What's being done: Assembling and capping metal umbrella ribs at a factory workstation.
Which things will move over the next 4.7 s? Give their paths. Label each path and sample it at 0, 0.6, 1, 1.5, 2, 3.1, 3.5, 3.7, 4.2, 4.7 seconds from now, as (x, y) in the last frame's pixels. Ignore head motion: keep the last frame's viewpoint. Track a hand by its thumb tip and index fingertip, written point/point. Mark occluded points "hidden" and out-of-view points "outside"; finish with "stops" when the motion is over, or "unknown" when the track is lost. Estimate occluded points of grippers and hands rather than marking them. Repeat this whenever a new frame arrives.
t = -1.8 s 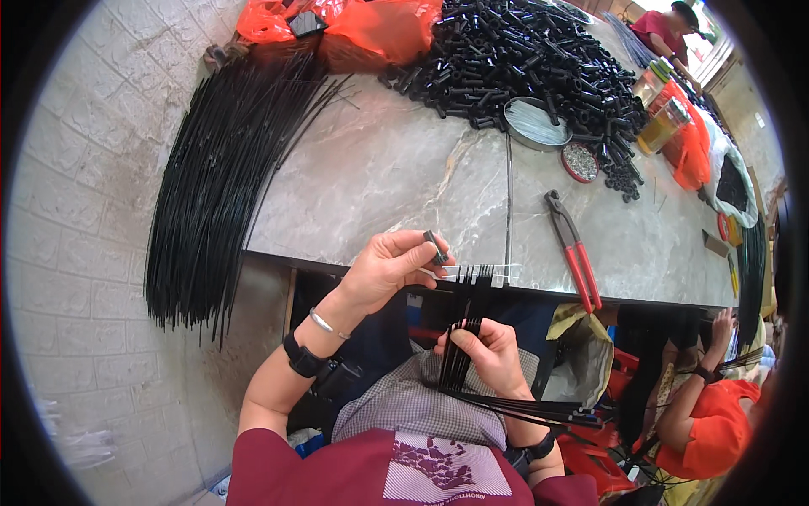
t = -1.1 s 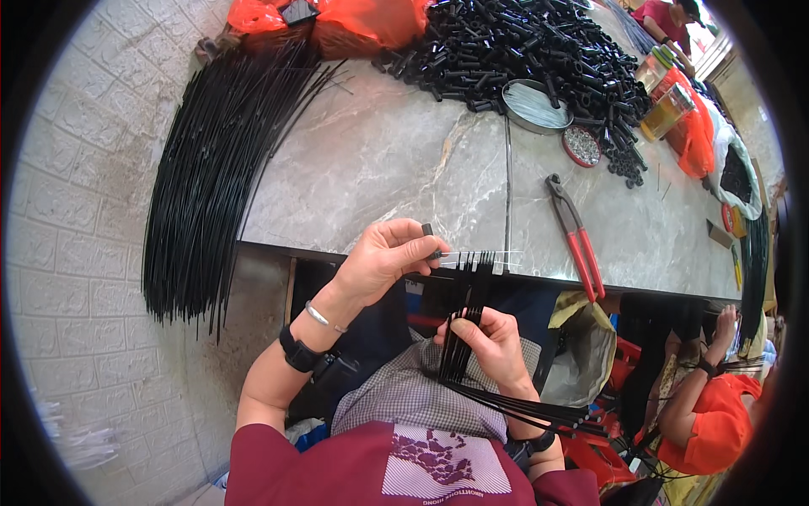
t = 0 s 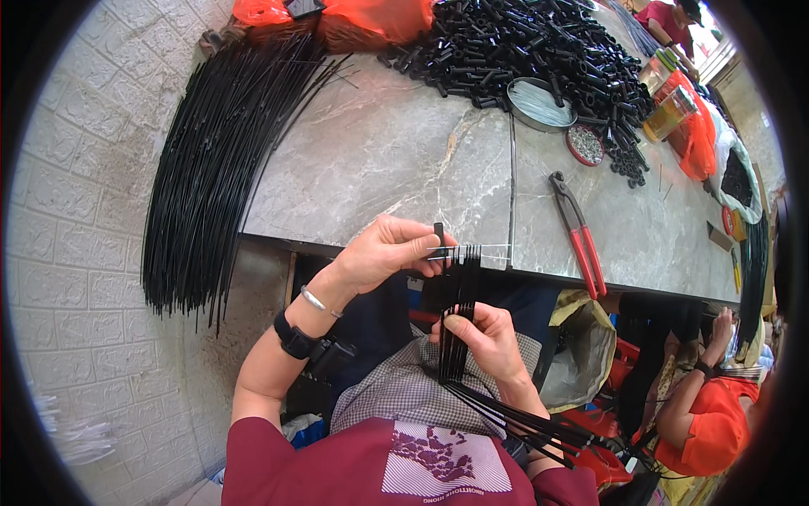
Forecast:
bundle of black umbrella ribs threaded with wire: (455, 344) (455, 345) (454, 345) (451, 350) (450, 352) (451, 357) (451, 359) stops
black plastic umbrella runner tube: (440, 239) (439, 240) (436, 240) (435, 247) (432, 249) (433, 254) stops
left hand: (436, 239)/(450, 243) (435, 241)/(449, 245) (436, 260)/(450, 248) (434, 266)/(445, 252) (434, 267)/(448, 256) (427, 274)/(438, 252) stops

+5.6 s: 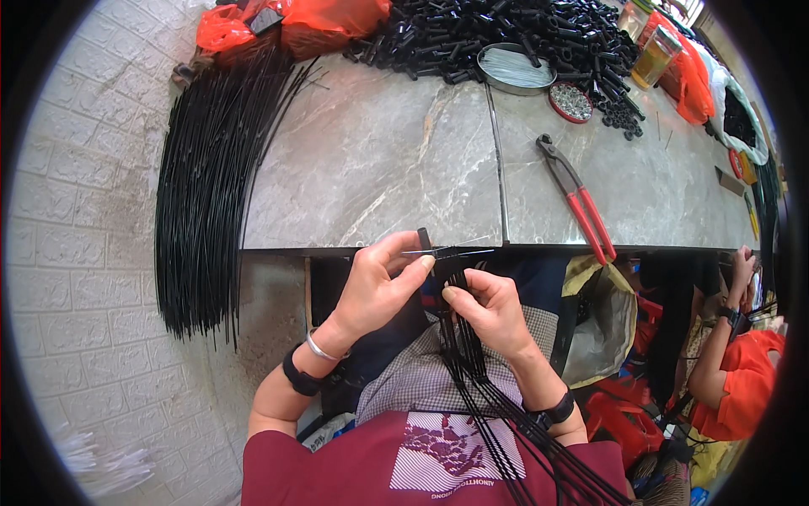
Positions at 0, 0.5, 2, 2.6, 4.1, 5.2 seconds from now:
bundle of black umbrella ribs threaded with wire: (464, 348) (469, 352) (463, 357) (462, 358) (462, 367) (463, 370)
black plastic umbrella runner tube: (426, 243) (427, 245) (426, 249) (427, 253) (429, 256) (431, 261)
left hand: (426, 264)/(429, 244) (427, 266)/(434, 245) (424, 277)/(433, 247) (428, 283)/(432, 251) (437, 286)/(435, 254) (434, 287)/(439, 255)
right hand: (447, 293)/(446, 296) (450, 293)/(445, 298) (450, 297)/(437, 287) (444, 303)/(437, 294) (443, 310)/(444, 298) (446, 312)/(444, 305)

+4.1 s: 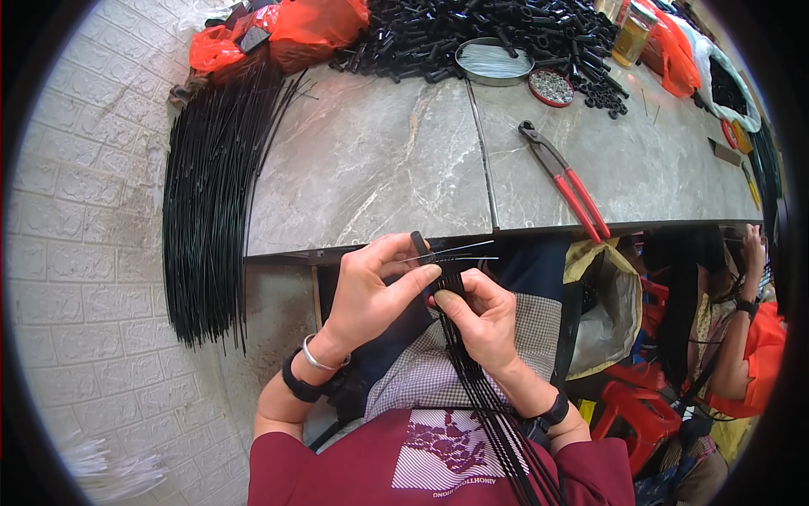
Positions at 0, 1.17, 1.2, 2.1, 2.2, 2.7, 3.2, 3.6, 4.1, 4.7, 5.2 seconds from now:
bundle of black umbrella ribs threaded with wire: (461, 354) (462, 357) (463, 357) (463, 358) (463, 358) (463, 359) (459, 360) (454, 361) (454, 364) (466, 354) (496, 325)
black plastic umbrella runner tube: (421, 247) (423, 251) (422, 251) (419, 250) (419, 250) (416, 254) (417, 255) (420, 254) (423, 274) (452, 269) (517, 296)
left hand: (430, 274)/(426, 245) (428, 276)/(431, 245) (427, 276)/(431, 245) (422, 273)/(429, 246) (421, 275)/(429, 246) (419, 276)/(428, 250) (414, 281)/(427, 253) (417, 279)/(427, 251) (420, 298)/(434, 274) (445, 292)/(459, 265) (495, 326)/(516, 301)
right hand: (439, 298)/(440, 287) (442, 301)/(440, 293) (443, 301)/(438, 296) (441, 296)/(437, 290) (441, 296)/(436, 294) (437, 295)/(436, 294) (437, 304)/(431, 296) (440, 302)/(436, 297) (440, 309)/(436, 311) (466, 308)/(441, 299) (514, 328)/(493, 301)

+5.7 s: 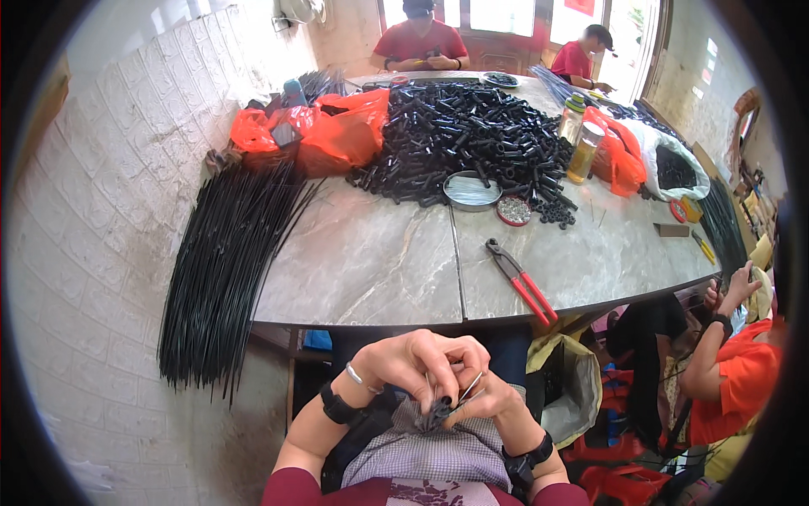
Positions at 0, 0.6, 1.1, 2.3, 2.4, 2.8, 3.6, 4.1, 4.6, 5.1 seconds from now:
bundle of black umbrella ribs threaded with wire: (434, 415) (416, 353) (412, 360) (388, 359) (387, 359) (388, 354) (395, 343) (392, 347) (391, 335) (394, 336)
black plastic umbrella runner tube: (444, 405) (439, 306) (425, 309) (396, 318) (391, 322) (389, 316) (399, 312) (393, 324) (389, 308) (392, 309)
left hand: (419, 417)/(453, 401) (404, 321)/(410, 293) (413, 324)/(417, 302) (403, 348)/(405, 320) (401, 351)/(404, 316) (401, 345)/(403, 308) (404, 336)/(408, 305) (397, 348)/(407, 323) (390, 329)/(394, 295) (395, 328)/(401, 299)
right hand: (441, 422)/(424, 382) (432, 345)/(420, 332) (421, 348)/(412, 337) (399, 358)/(403, 350) (398, 364)/(403, 354) (396, 362)/(398, 348) (413, 345)/(412, 339) (410, 348)/(408, 340) (407, 341)/(409, 329) (411, 341)/(411, 334)

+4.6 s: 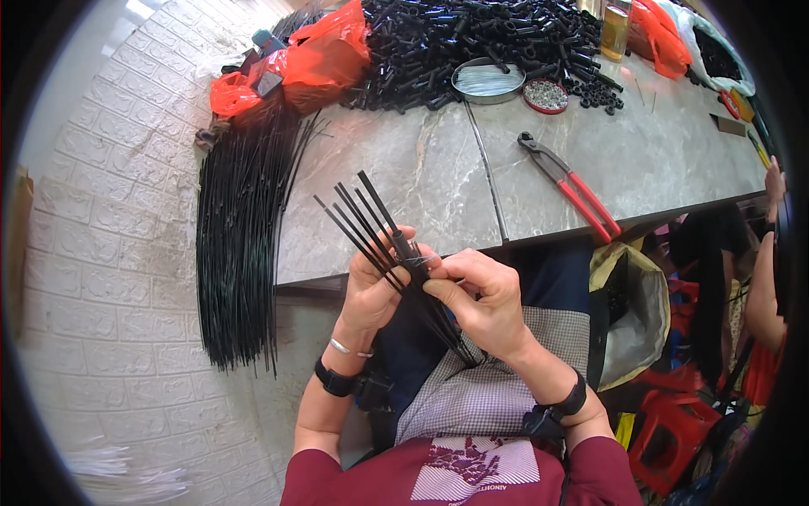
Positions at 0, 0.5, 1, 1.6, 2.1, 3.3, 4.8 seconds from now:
bundle of black umbrella ribs threaded with wire: (411, 281) (415, 281) (418, 291) (429, 282) (445, 261) (421, 269) (344, 251)
black plastic umbrella runner tube: (403, 248) (408, 248) (411, 264) (423, 245) (439, 239) (429, 274) (350, 246)
red-handled pincers: (569, 183) (569, 183) (569, 183) (569, 183) (569, 183) (569, 183) (504, 282)
left hand: (406, 276)/(409, 229) (414, 271)/(419, 233) (414, 284)/(425, 245) (429, 273)/(423, 231) (443, 261)/(464, 226) (425, 306)/(437, 232) (310, 273)/(385, 233)
right hand: (432, 285)/(432, 270) (436, 285)/(436, 276) (437, 288)/(450, 280) (447, 279)/(433, 276) (463, 285)/(447, 317) (446, 329)/(452, 260) (518, 318)/(496, 298)

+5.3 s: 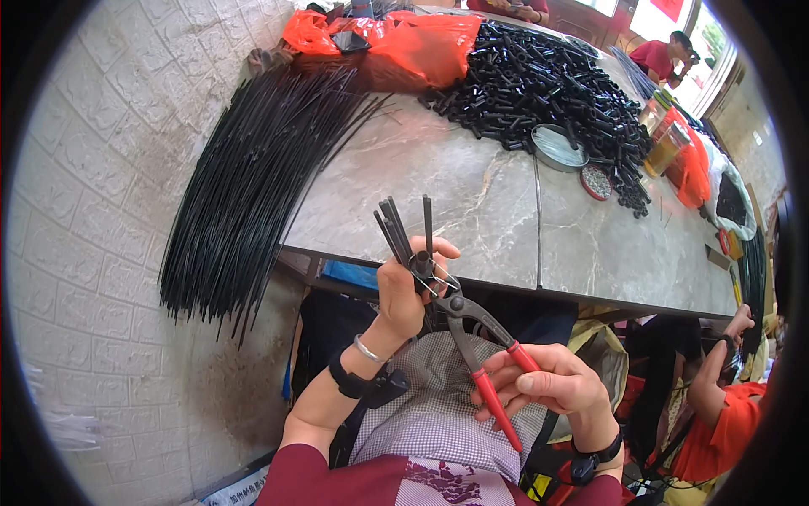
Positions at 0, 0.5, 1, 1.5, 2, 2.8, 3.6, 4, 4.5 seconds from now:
bundle of black umbrella ribs threaded with wire: (412, 253) (410, 268) (412, 272) (447, 264) (460, 271) (456, 266) (441, 269) (453, 277) (461, 275)
black plastic umbrella runner tube: (422, 263) (420, 278) (419, 281) (452, 279) (464, 285) (461, 280) (448, 282) (458, 290) (464, 291)
red-handled pincers: (490, 358) (495, 359) (474, 351) (499, 346) (508, 345) (500, 345) (493, 351) stops
left hand: (383, 273)/(446, 253) (378, 282)/(455, 264) (393, 288)/(443, 266) (430, 280)/(472, 274) (442, 287)/(481, 282) (439, 281)/(480, 281) (425, 287)/(468, 287) (431, 295)/(475, 291) (444, 295)/(473, 294)
right hand: (524, 379)/(486, 367) (531, 378)/(495, 377) (492, 387)/(487, 383) (506, 379)/(514, 345) (517, 368)/(524, 345) (508, 383)/(512, 353) (510, 389)/(500, 372) (505, 393)/(513, 374) (500, 386)/(505, 342)

